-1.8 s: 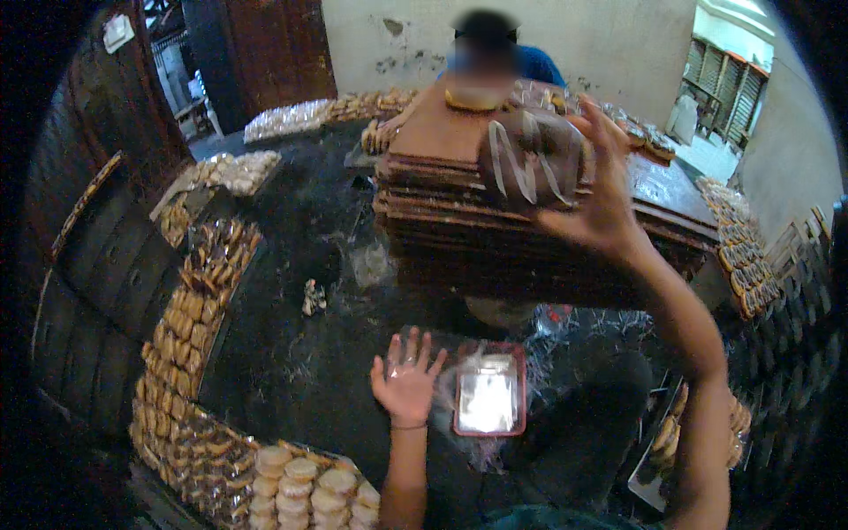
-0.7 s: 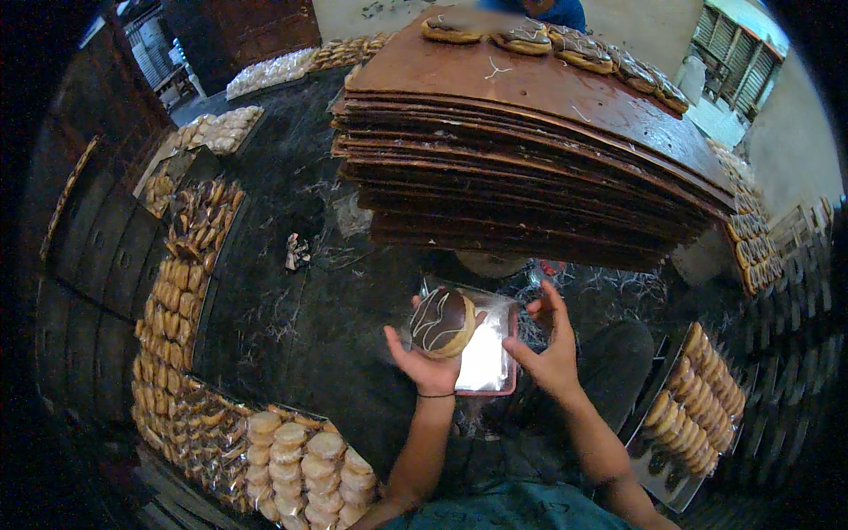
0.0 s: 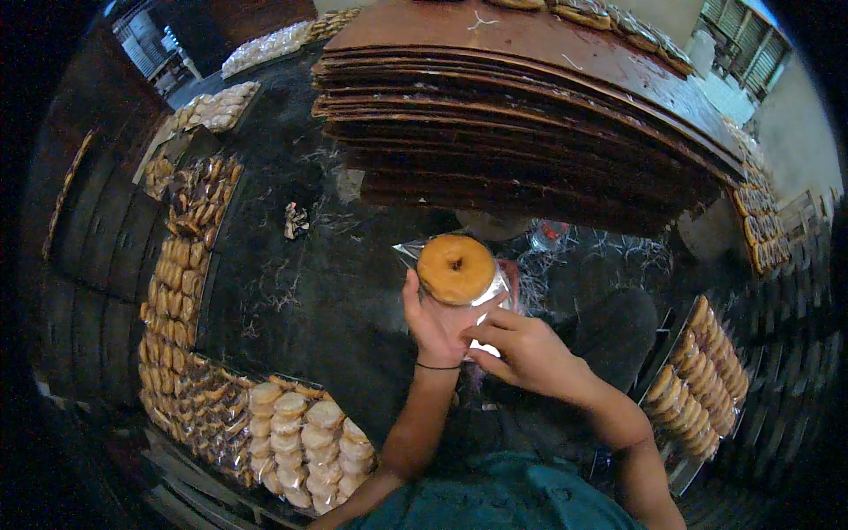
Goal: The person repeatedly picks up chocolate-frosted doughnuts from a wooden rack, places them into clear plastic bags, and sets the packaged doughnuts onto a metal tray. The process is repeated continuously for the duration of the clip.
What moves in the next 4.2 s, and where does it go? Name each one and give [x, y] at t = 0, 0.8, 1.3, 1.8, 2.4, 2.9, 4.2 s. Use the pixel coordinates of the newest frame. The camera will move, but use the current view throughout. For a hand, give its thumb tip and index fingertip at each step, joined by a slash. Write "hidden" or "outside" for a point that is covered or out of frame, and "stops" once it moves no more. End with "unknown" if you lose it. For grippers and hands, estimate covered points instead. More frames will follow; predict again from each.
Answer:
chocolate-frosted doughnut: [456, 269] [441, 265] [463, 279] [535, 301] [549, 362] [554, 312] [728, 482]
clear plastic bag: [452, 274] [442, 273] [463, 278] [523, 290] [550, 347] [554, 314] [728, 485]
left hand: [408, 271]/[454, 247] [412, 268]/[440, 245] [417, 268]/[467, 253] [464, 293]/[486, 279] [529, 314]/[525, 306] [516, 336]/[512, 343] [505, 298]/[502, 285]
right hand: [476, 355]/[470, 339] [459, 358]/[456, 343] [583, 342]/[579, 338] [576, 295]/[575, 291] [578, 323]/[579, 315] [588, 346]/[585, 340] [725, 483]/[730, 485]

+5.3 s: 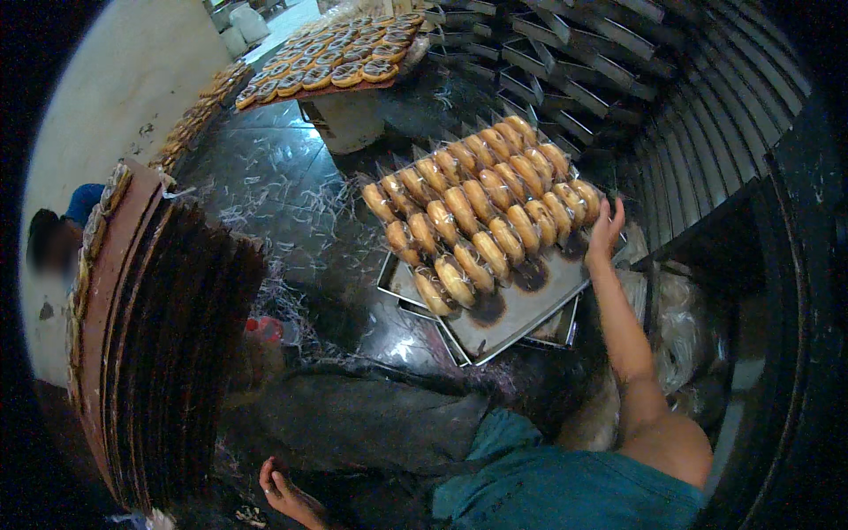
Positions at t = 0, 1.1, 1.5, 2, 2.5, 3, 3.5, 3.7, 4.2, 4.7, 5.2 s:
chocolate-frosted doughnut: [124, 179] [124, 179] [124, 179] [124, 179] [124, 179] [124, 179] [124, 179] [124, 179] [129, 173] [90, 190] [226, 464]
clear plastic bag: hidden hidden hidden hidden [323, 444] [280, 474] [304, 468] [275, 491] [295, 488] [285, 476] [249, 462]
left hand: [271, 471]/[268, 460] [277, 501]/[270, 491] [304, 479]/[287, 461] [300, 465]/[289, 458] [329, 462]/[334, 450] [240, 486]/[231, 448] [274, 494]/[263, 467] [261, 509]/[250, 494] [276, 504]/[273, 488] [268, 492]/[265, 475] [247, 488]/[232, 466]
right hand: [604, 200]/[616, 199] [518, 256]/[516, 256] [354, 370]/[339, 336] [354, 427]/[334, 413] [321, 433]/[318, 435] [317, 482]/[280, 489] [308, 493]/[280, 486] [277, 433]/[262, 436] [141, 179]/[132, 135] [125, 171]/[81, 152] [216, 465]/[214, 410]

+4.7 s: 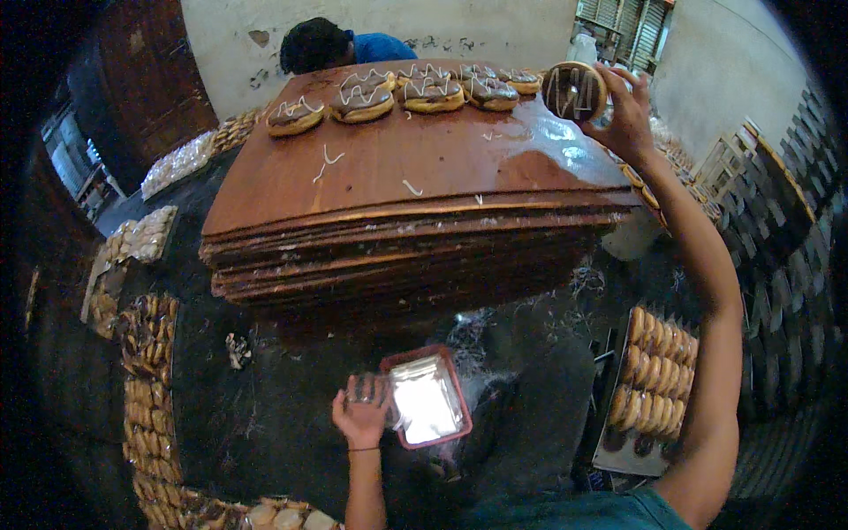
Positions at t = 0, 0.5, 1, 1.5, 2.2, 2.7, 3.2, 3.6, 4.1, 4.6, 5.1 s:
chocolate-frosted doughnut: [574, 93] [486, 395] [446, 399] [403, 382] [398, 365] [411, 370] [421, 385] [494, 423] [497, 435] [477, 391] [476, 408]
clear plastic bag: [374, 399] [407, 379] [392, 390] [405, 385] [395, 372] [414, 377] [427, 389] [482, 413] [489, 417] [477, 391] [476, 408]
left hand: [340, 392]/[353, 378] [363, 387]/[386, 365] [339, 398]/[362, 372] [335, 396]/[360, 361] [353, 375]/[390, 348] [383, 374]/[409, 350] [373, 383]/[423, 363] [436, 404]/[435, 390] [466, 406]/[462, 395] [451, 427]/[441, 416] [440, 416]/[442, 418]
right hand: [585, 118]/[597, 65] [540, 406]/[492, 342] [463, 430]/[494, 331] [425, 422]/[443, 343] [428, 432]/[416, 418] [425, 448]/[430, 438] [481, 402]/[477, 380] [519, 381]/[514, 385] [516, 398]/[512, 391] [512, 419]/[511, 414] [505, 408]/[507, 391]

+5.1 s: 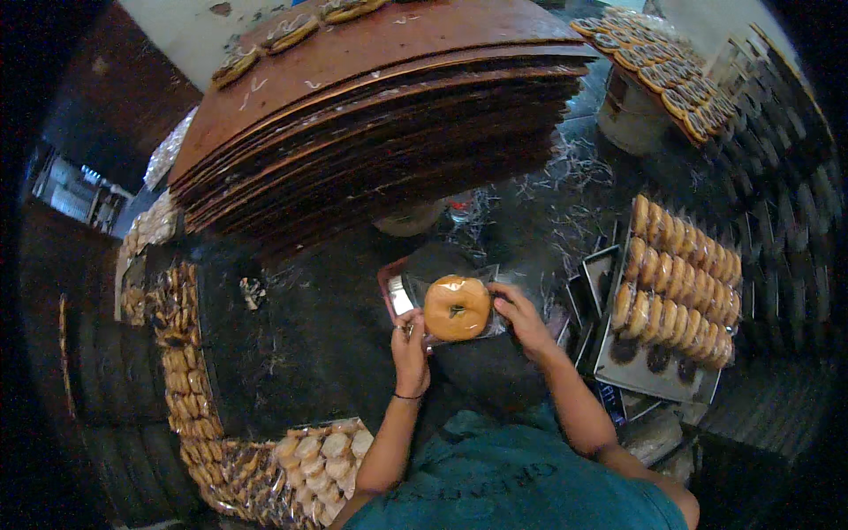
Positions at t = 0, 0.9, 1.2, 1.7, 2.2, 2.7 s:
chocolate-frosted doughnut: [457, 307] [622, 357] [617, 348] [613, 353] [596, 351] [596, 351]
clear plastic bag: [457, 307] [622, 357] [617, 348] [613, 353] [596, 351] [596, 351]
left hand: [418, 318]/[423, 321] [384, 281]/[388, 272] [380, 286]/[384, 275] [377, 295]/[381, 283] [357, 332]/[356, 315] [366, 328]/[361, 314]
right hand: [487, 306]/[490, 288] [616, 375]/[646, 353] [608, 357]/[637, 334] [615, 343]/[620, 338] [406, 306]/[408, 291] [430, 317]/[426, 299]

